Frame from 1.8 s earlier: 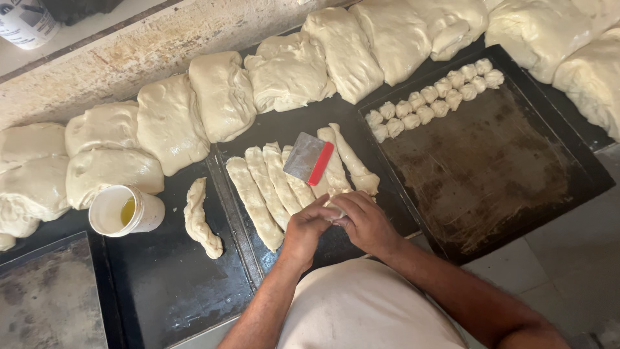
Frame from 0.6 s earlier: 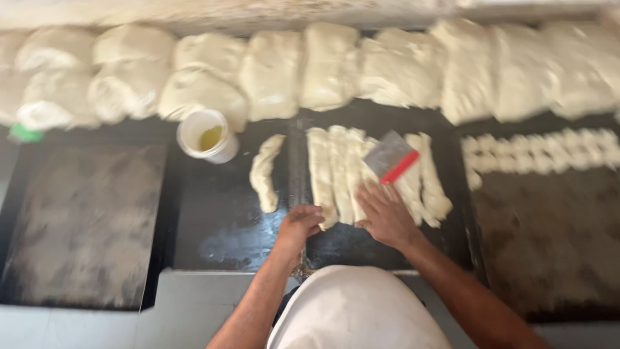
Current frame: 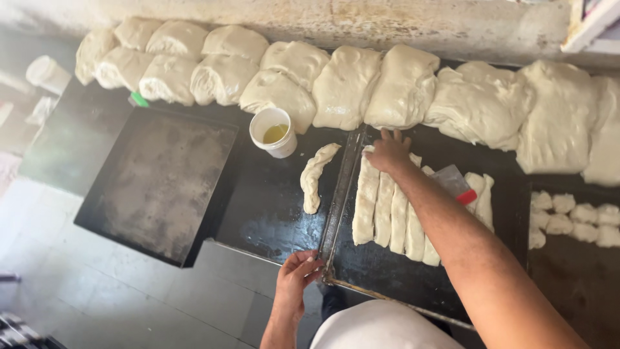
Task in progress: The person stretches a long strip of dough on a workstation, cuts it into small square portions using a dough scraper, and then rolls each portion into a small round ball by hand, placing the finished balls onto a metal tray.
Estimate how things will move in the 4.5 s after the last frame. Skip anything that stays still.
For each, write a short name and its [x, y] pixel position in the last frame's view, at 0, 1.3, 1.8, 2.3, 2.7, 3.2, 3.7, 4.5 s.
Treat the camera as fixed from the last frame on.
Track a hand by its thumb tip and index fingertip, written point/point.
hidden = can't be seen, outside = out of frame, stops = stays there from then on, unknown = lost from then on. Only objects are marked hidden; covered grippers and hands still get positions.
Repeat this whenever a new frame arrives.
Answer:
dough scraper with red handle: [452, 186] [452, 186] [452, 186] [452, 186] [452, 186] [452, 186] [452, 186] [449, 202]
long dough strip: [365, 197] [439, 280] [409, 277] [395, 268] [369, 276] [363, 277] [363, 274] [346, 275]
left hand: [310, 258]/[315, 253] [402, 285]/[394, 283] [366, 277]/[358, 275] [315, 254]/[318, 244] [281, 252]/[291, 245] [260, 248]/[269, 241] [238, 237]/[248, 231] [233, 236]/[227, 222]
right hand: [367, 154]/[376, 142] [534, 325]/[538, 304] [467, 320]/[468, 293] [381, 295]/[389, 266] [320, 289]/[328, 262] [279, 277]/[276, 251] [244, 263]/[234, 241] [449, 197]/[471, 190]

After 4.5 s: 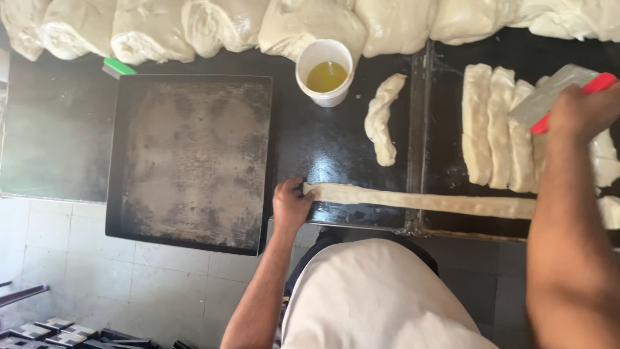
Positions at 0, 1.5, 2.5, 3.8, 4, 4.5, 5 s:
dough scraper with red handle: [562, 99] [472, 187] [608, 203] outside stops
long dough strip: [446, 204] [565, 204] hidden hidden hidden hidden hidden
small dough portion: hidden [347, 189] [422, 191] [562, 174] [589, 180] [598, 193] [610, 191]
left hand: [313, 193]/[300, 180] [357, 194]/[351, 188] [446, 192]/[440, 180] [588, 184]/[577, 165] [614, 187]/[605, 174] outside/[604, 186] outside
right hand: [568, 93]/[606, 78] [489, 190]/[487, 172] outside outside outside outside outside

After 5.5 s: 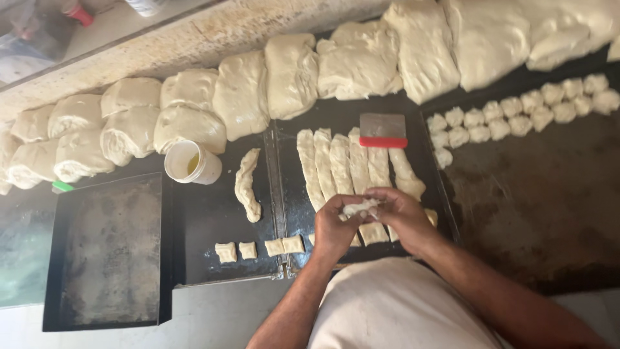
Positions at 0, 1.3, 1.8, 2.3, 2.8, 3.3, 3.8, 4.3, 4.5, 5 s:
small dough portion: [358, 208] [366, 210] [359, 213] [380, 206] [463, 163] stops
small dough portion: [226, 252] [226, 252] [226, 252] [226, 252] [226, 252] [218, 253] [275, 229] [361, 223] [354, 223] [335, 228]
left hand: [365, 214]/[359, 201] [363, 219]/[361, 192] [347, 212]/[357, 204] [337, 216]/[344, 205] [316, 231]/[318, 228] [222, 252]/[211, 244] [272, 232]/[267, 218] [366, 228]/[362, 216] [355, 233]/[352, 218] [336, 224]/[341, 213]
right hand: [375, 207]/[367, 195] [370, 208]/[374, 204] [355, 225]/[352, 212] [376, 213]/[379, 193] [486, 149]/[488, 151] [440, 195]/[439, 196] [380, 208]/[379, 202] [374, 226]/[374, 219] [363, 224]/[362, 217] [338, 242]/[334, 234]

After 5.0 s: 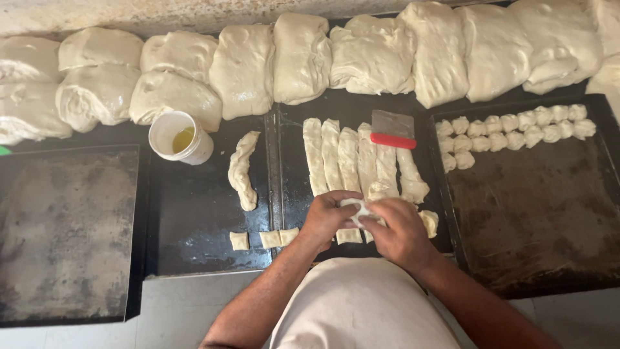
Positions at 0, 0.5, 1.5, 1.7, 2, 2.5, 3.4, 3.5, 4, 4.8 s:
small dough portion: [360, 211] [389, 201] [372, 200] [386, 195] [387, 197] [375, 210] [485, 156] stops
small dough portion: [239, 240] [239, 240] [239, 240] [239, 240] [239, 240] [239, 240] [239, 240] [241, 238] [251, 223] [356, 209]
left hand: [357, 207]/[361, 196] [399, 216]/[384, 181] [366, 210]/[363, 175] [379, 212]/[382, 189] [387, 198]/[386, 187] [362, 209]/[373, 207] [285, 217]/[279, 211] [264, 222]/[252, 214] [259, 230]/[251, 227] [363, 212]/[356, 203]
right hand: [364, 225]/[363, 216] [385, 204]/[384, 192] [393, 202]/[395, 194] [392, 203]/[395, 196] [404, 217]/[403, 200] [369, 207]/[371, 193] [530, 157]/[541, 148] [510, 170]/[515, 168] [394, 191]/[393, 183] [408, 209]/[408, 193]

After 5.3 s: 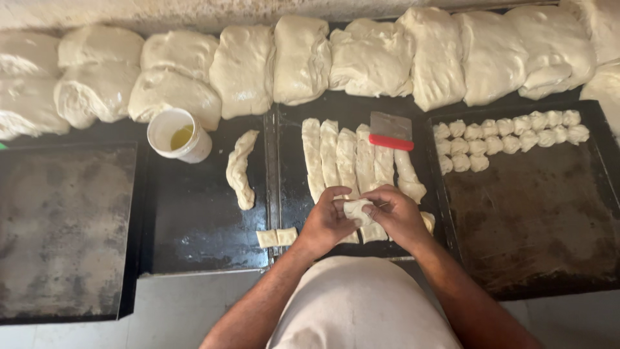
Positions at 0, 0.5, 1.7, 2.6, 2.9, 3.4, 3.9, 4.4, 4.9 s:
small dough portion: [356, 209] [359, 213] [372, 234] [363, 209] [357, 211] [370, 206] [512, 145] [496, 162] [496, 162]
small dough portion: [266, 238] [266, 238] [266, 238] [266, 238] [266, 238] [266, 238] [266, 238] [275, 237] [283, 238]
left hand: [358, 221]/[351, 194] [358, 214]/[362, 200] [353, 227]/[370, 214] [372, 217]/[364, 190] [364, 212]/[361, 205] [370, 216]/[378, 202] [322, 215]/[326, 212] [285, 231]/[273, 220] [285, 247]/[279, 240]
right hand: [363, 208]/[361, 200] [383, 230]/[374, 220] [372, 249]/[380, 244] [380, 203]/[380, 210] [368, 220]/[369, 207] [381, 219]/[386, 208] [539, 151]/[553, 141] [537, 168]/[531, 168] [443, 191]/[443, 188]

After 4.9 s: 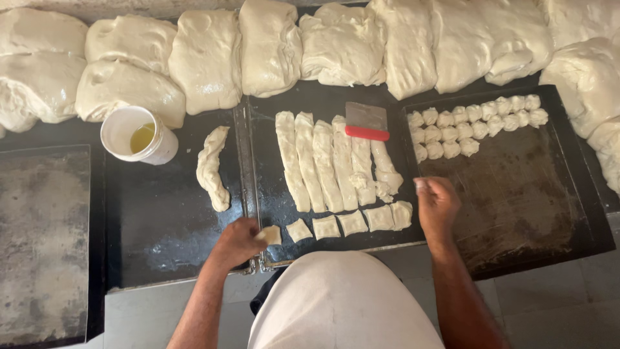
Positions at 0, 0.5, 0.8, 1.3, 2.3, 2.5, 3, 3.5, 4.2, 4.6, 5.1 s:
small dough portion: [259, 236] [271, 224] [245, 238] [191, 245] [259, 244] [250, 251] [201, 277] [247, 270] [259, 202] [276, 194] [344, 213]
small dough portion: [272, 235] [286, 218] [267, 217] [264, 225] stops
torn dough scrap: hidden hidden [393, 189] [353, 190] [347, 200] [290, 201] [263, 195] [275, 218] [285, 202] [332, 218] [352, 205]
left hand: [262, 246]/[255, 240] [273, 224]/[273, 215] [241, 238]/[238, 233] [188, 246]/[187, 241] [263, 246]/[260, 233] [255, 248]/[246, 241] [203, 274]/[197, 269] [248, 266]/[240, 260] [252, 203]/[252, 196] [276, 190]/[272, 185] [341, 216]/[339, 202]
right hand: [419, 182]/[419, 179] [369, 189]/[364, 182] [402, 182]/[400, 178] [349, 195]/[353, 177] [342, 207]/[341, 198] [289, 204]/[287, 198] [266, 202]/[266, 201] [272, 217]/[264, 197] [285, 206]/[279, 201] [331, 210]/[325, 213] [352, 215]/[350, 194]

